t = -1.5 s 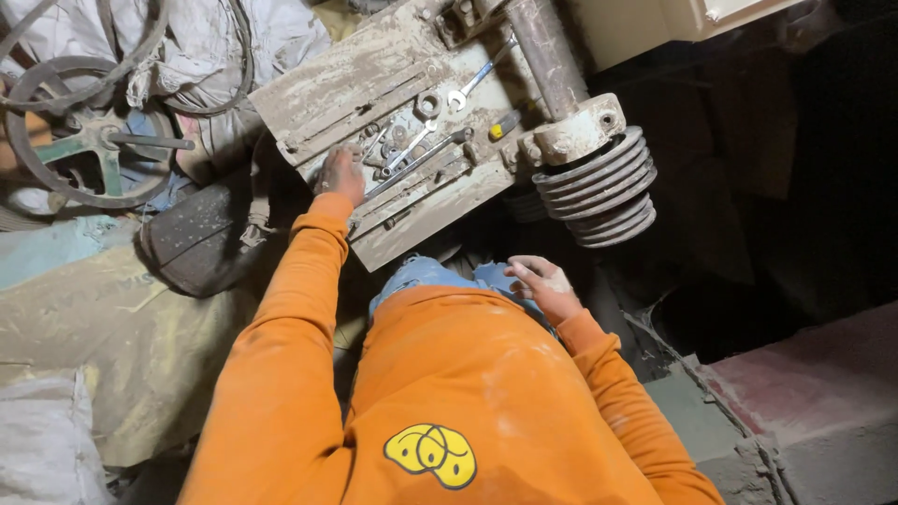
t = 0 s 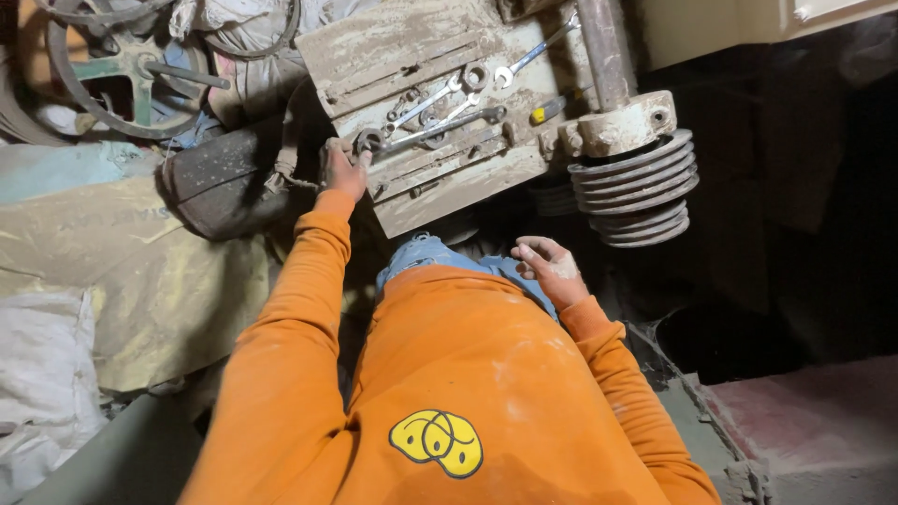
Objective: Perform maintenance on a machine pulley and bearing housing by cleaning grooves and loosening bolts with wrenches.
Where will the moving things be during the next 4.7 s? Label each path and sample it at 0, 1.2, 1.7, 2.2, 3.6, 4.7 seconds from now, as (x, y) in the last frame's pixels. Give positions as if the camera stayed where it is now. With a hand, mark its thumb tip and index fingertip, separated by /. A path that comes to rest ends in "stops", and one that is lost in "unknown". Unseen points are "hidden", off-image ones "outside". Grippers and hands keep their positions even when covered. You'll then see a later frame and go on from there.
long dark ring wrench: (435, 130) (447, 130) (439, 125) (424, 93) (391, 102) (391, 102)
left hand: (367, 152)/(352, 152) (395, 153)/(381, 123) (391, 149)/(388, 160) (377, 111)/(366, 113) (504, 99)/(494, 67) (462, 209)/(462, 203)
right hand: (524, 246)/(519, 240) (558, 259)/(553, 253) (558, 254)/(553, 246) (550, 252)/(545, 245) (636, 303)/(634, 297) (541, 291)/(537, 287)

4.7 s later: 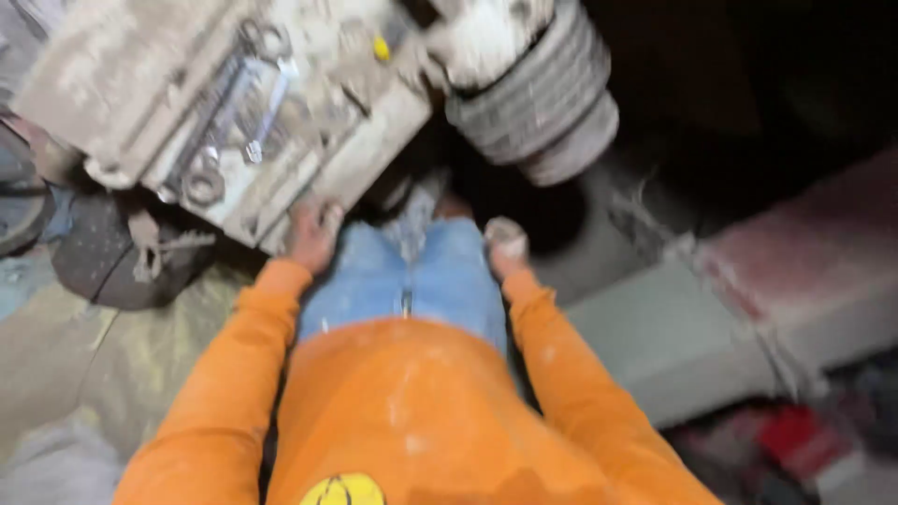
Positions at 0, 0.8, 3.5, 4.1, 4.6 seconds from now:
large silver combination wrench: hidden hidden (642, 245) (409, 275) (501, 226)
left hand: (335, 206)/(335, 199) (394, 219)/(390, 206) unknown
right hand: (494, 234)/(488, 231) (544, 290)/(549, 285) (567, 236)/(568, 236) (436, 266)/(428, 226) (489, 201)/(479, 215)

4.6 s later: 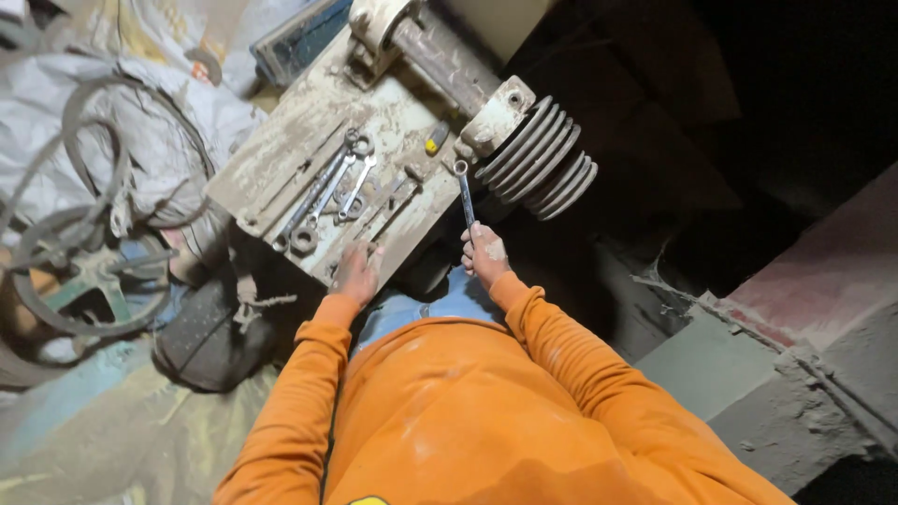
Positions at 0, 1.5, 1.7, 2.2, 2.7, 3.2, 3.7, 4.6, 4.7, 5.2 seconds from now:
large silver combination wrench: (469, 210) (480, 176) (488, 181) (488, 178) (483, 184) (475, 182) (474, 183) (435, 168) (429, 163) (432, 135)
left hand: (381, 254)/(375, 247) (380, 277)/(373, 276) (379, 277)/(372, 277) (374, 287)/(367, 289) (337, 316)/(331, 322) (393, 279)/(388, 282) (457, 220)/(449, 220) (433, 177)/(426, 175) (426, 167)/(420, 164) (432, 134)/(426, 131)
right hand: (473, 223)/(465, 238) (471, 189)/(466, 193) (485, 189)/(480, 197) (484, 185)/(482, 202) (461, 210)/(482, 212) (472, 186)/(474, 211) (462, 191)/(465, 208) (488, 142)/(490, 109) (492, 134)/(491, 106) (491, 127)/(491, 104)

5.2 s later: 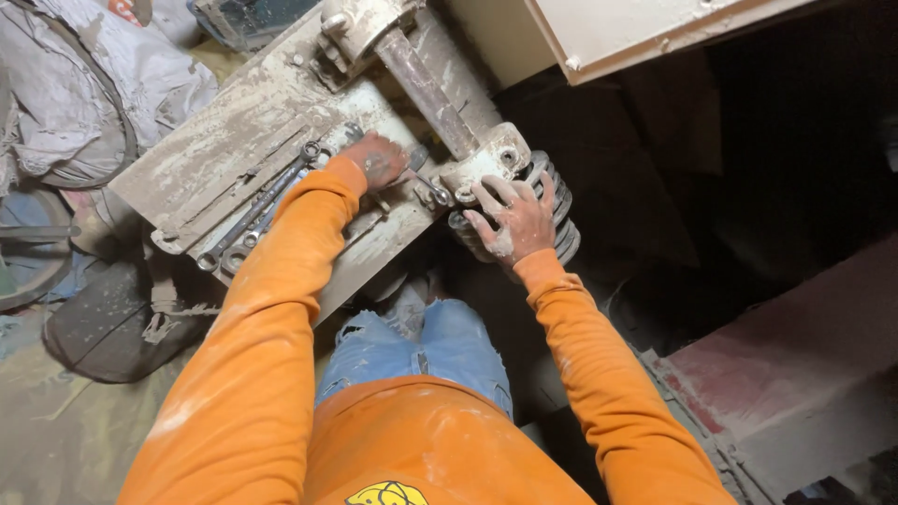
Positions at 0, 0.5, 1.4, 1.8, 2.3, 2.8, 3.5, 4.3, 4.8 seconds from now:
large silver combination wrench: (401, 168) (404, 171) (400, 197) (407, 204) (422, 219) (434, 218) (418, 216) (440, 222) (416, 219)
left hand: (402, 169)/(396, 161) (409, 178)/(399, 157) (396, 204)/(397, 194) (403, 214)/(397, 204) (420, 227)/(414, 224) (435, 210)/(443, 206) (426, 217)/(410, 222) (439, 218)/(444, 237) (420, 222)/(405, 211)

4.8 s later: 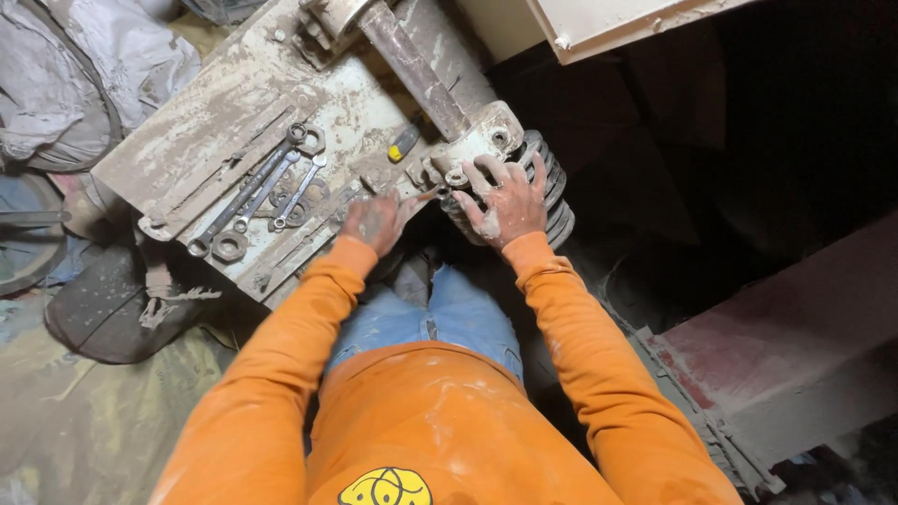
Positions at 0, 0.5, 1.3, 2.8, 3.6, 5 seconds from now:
large silver combination wrench: (408, 205) (388, 155) (388, 174) (378, 143) (374, 140) (378, 156)
left hand: (412, 208)/(396, 196) (381, 156)/(373, 155) (383, 178)/(376, 159) (405, 160)/(403, 151) (401, 155)/(398, 147) (378, 163)/(382, 147)

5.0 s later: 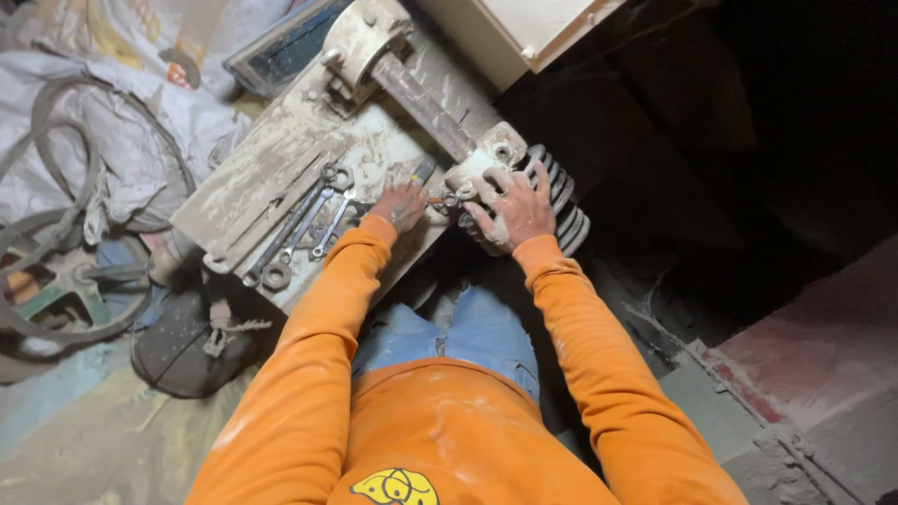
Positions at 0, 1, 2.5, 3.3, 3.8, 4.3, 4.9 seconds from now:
large silver combination wrench: (418, 201) (466, 232) (465, 226) hidden hidden hidden hidden
left hand: (419, 205)/(422, 193) (466, 243)/(457, 234) (470, 220)/(468, 192) (460, 240)/(475, 182) (481, 222)/(454, 169) (483, 232)/(464, 175) (478, 229)/(463, 179)
right hand: (469, 207)/(474, 179) (436, 256)/(437, 243) (469, 251)/(462, 256) (420, 249)/(421, 235) (455, 233)/(462, 235) (451, 251)/(455, 246) (445, 247)/(457, 232)

